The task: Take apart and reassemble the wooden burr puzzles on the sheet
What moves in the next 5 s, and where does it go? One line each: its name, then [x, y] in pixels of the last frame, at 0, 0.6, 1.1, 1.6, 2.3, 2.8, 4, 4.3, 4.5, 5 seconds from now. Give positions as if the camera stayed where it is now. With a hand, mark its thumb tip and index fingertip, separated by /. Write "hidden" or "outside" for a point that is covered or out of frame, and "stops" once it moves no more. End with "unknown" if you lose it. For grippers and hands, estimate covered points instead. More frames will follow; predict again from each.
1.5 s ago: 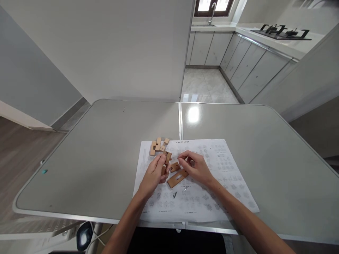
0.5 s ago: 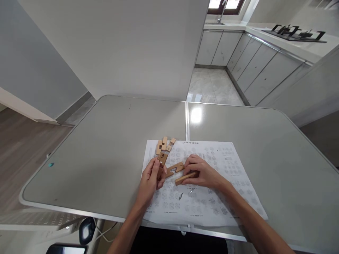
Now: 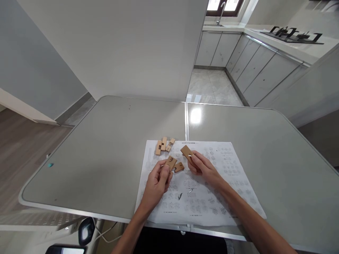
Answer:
dark wooden slat marked 3: [169, 164] [179, 165] [178, 167] [180, 165] [186, 161] [180, 159] [159, 152] [164, 152] [170, 153] [172, 155]
dark wooden slat with slot: [189, 155] [182, 157] [184, 159] [186, 156] [178, 165] [177, 165] [158, 159] [164, 160] stops
dark wooden slat with side notch: [179, 167] hidden hidden hidden hidden hidden [180, 161] [186, 155] [183, 161] [181, 164]
left hand: [170, 165]/[172, 166] [176, 169]/[177, 169] [177, 170]/[180, 169] [177, 169]/[180, 171] [176, 170]/[180, 174] [174, 168]/[176, 174] [160, 160]/[161, 172] [164, 161]/[163, 173] [169, 163]/[170, 173] [174, 167]/[174, 172]
right hand: [191, 156]/[187, 162] [187, 161]/[174, 153] [184, 168]/[178, 151] [187, 164]/[182, 147] [180, 174]/[173, 157] [183, 173]/[181, 153] [183, 164]/[183, 164] [190, 158]/[188, 162] [189, 163]/[185, 163] [187, 164]/[183, 163]

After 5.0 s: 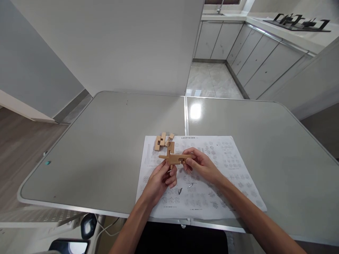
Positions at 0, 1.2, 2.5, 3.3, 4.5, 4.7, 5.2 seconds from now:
dark wooden slat marked 3: [171, 150] [181, 157] [222, 131] stops
dark wooden slat with slot: [164, 157] [172, 163] [224, 135] stops
dark wooden slat with side notch: [180, 159] [181, 167] [222, 137] stops
light wooden notched block: [157, 143] [157, 143] [157, 143] [158, 142] [164, 145] [167, 144] [169, 147]
light wooden notched block marked 2: [163, 138] [163, 138] [163, 138] [163, 138] [172, 144] [173, 144] [174, 147]
light wooden notched block: [171, 137] [171, 137] [171, 137] [171, 137] [177, 146] [177, 146] [180, 147]
left hand: [173, 162]/[173, 167] [183, 174]/[186, 182] [175, 165]/[172, 176] [170, 147]/[163, 136] [171, 157]/[169, 137] [174, 154]/[172, 137] [177, 157]/[176, 141]
right hand: [185, 159]/[182, 158] [186, 160]/[184, 160] [217, 133]/[219, 134] [191, 145]/[190, 148] [180, 157]/[179, 140] [179, 157]/[178, 140] [181, 155]/[180, 141]

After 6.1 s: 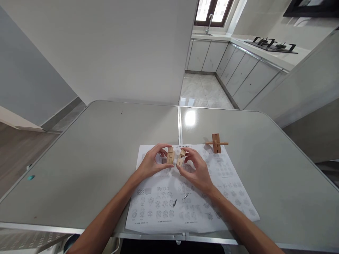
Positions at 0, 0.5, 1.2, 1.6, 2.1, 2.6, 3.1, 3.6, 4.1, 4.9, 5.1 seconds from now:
light wooden notched block: [170, 155] [172, 159] [174, 164] [174, 164] [175, 162] [175, 163] [173, 159] [166, 151] [170, 154] [173, 157] [172, 158]
light wooden notched block marked 2: hidden hidden hidden hidden hidden hidden hidden [171, 158] [181, 155] stops
light wooden notched block: [181, 157] [178, 159] [178, 161] [178, 160] [175, 157] [175, 157] [174, 154] [166, 145] [170, 150] [170, 153] [169, 154]
left hand: [174, 166]/[172, 148] [175, 167]/[175, 152] [179, 169]/[182, 158] [180, 170]/[183, 160] [182, 176]/[177, 153] [181, 178]/[176, 155] [178, 173]/[173, 151] [170, 158]/[166, 141] [176, 163]/[170, 146] [181, 165]/[171, 152] [182, 163]/[170, 154]
right hand: [179, 164]/[181, 149] [176, 168]/[179, 150] [174, 168]/[177, 156] [177, 164]/[181, 151] [183, 157]/[182, 154] [182, 157]/[182, 157] [183, 156]/[181, 155] [171, 172]/[167, 158] [182, 162]/[184, 149] [181, 163]/[180, 154] [182, 163]/[178, 156]

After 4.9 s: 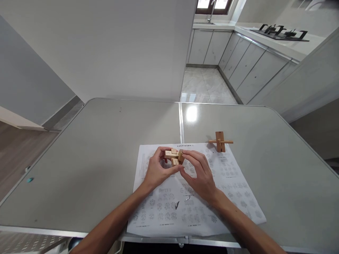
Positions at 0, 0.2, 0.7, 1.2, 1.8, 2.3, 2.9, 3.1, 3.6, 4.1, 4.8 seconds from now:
light wooden notched block: [175, 159] [174, 160] [174, 161] [173, 160] [174, 161] [173, 160] [177, 164] [178, 165] [179, 168] [180, 169] [178, 162]
light wooden notched block marked 2: [181, 157] [181, 156] [181, 157] [179, 155] [183, 160] [184, 156] [184, 159] [183, 161] [182, 165] [182, 164] [180, 160]
light wooden notched block: [172, 154] [171, 155] [170, 157] [169, 154] [172, 154] [171, 152] [174, 157] [175, 158] [174, 161] [175, 164] [177, 158]
left hand: [184, 166]/[172, 152] [184, 164]/[171, 154] [185, 167]/[169, 156] [184, 165]/[170, 152] [186, 169]/[171, 150] [185, 168]/[171, 149] [188, 176]/[176, 152] [189, 178]/[178, 153] [191, 178]/[180, 155] [190, 179]/[180, 155] [185, 173]/[181, 147]
right hand: [184, 165]/[182, 156] [185, 164]/[180, 157] [185, 165]/[182, 158] [183, 167]/[183, 151] [183, 161]/[181, 154] [186, 160]/[186, 155] [185, 163]/[184, 159] [186, 164]/[184, 159] [184, 166]/[182, 161] [187, 159]/[183, 159] [185, 161]/[179, 166]

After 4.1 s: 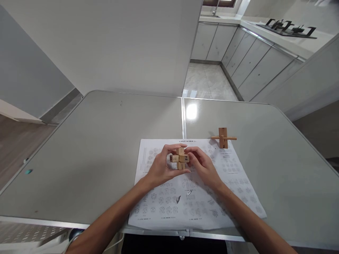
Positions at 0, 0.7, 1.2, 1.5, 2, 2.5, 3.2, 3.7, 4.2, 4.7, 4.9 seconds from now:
light wooden notched block: [181, 163] [179, 156] [209, 137] stops
light wooden notched block marked 2: [184, 159] [182, 154] [210, 137] stops
light wooden notched block: [176, 158] [178, 153] [208, 136] stops
left hand: [192, 173]/[182, 149] [186, 167]/[183, 141] [170, 142]/[168, 138] [169, 142]/[169, 141] [171, 144]/[170, 149] [165, 148]/[164, 148] [158, 147]/[156, 147] [157, 148]/[156, 150] stops
right hand: [189, 153]/[185, 153] [186, 155]/[181, 160] [208, 140]/[204, 141] [211, 139]/[208, 142] [188, 152]/[186, 153] [178, 160]/[180, 165] [179, 158]/[181, 163] [179, 161]/[181, 164] [176, 160]/[180, 165] [176, 157]/[180, 163] [178, 154]/[184, 160]

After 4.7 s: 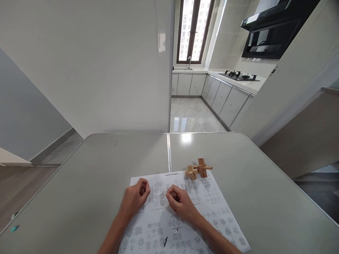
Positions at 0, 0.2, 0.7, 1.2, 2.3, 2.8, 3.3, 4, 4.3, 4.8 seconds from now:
dark wooden slat marked 3: [202, 167] [202, 167] [202, 167] [202, 167] [202, 167] [203, 165] [208, 166] [178, 187] [173, 189] [173, 189]
dark wooden slat with slot: [203, 168] [203, 168] [203, 168] [203, 168] [203, 168] [204, 166] [208, 167] [179, 187] [175, 191] [175, 190]
dark wooden slat with side notch: [202, 170] [202, 170] [202, 170] [202, 170] [202, 170] [202, 168] [207, 168] [180, 187] [176, 188] [175, 188]
left hand: [148, 186]/[147, 190] [149, 186]/[148, 190] [150, 185]/[149, 189] [148, 184]/[148, 188] [149, 173]/[148, 177] [134, 162]/[134, 165] [139, 165]/[139, 168] [179, 204]/[174, 173] [173, 195]/[173, 177] [169, 189]/[173, 178]
right hand: [165, 195]/[170, 201] [167, 191]/[173, 198] [168, 191]/[178, 198] [169, 195]/[180, 199] [188, 177]/[199, 186] [210, 162]/[214, 168] [215, 164]/[214, 164] [187, 185]/[184, 184] [182, 188]/[181, 187] [181, 187]/[180, 186]

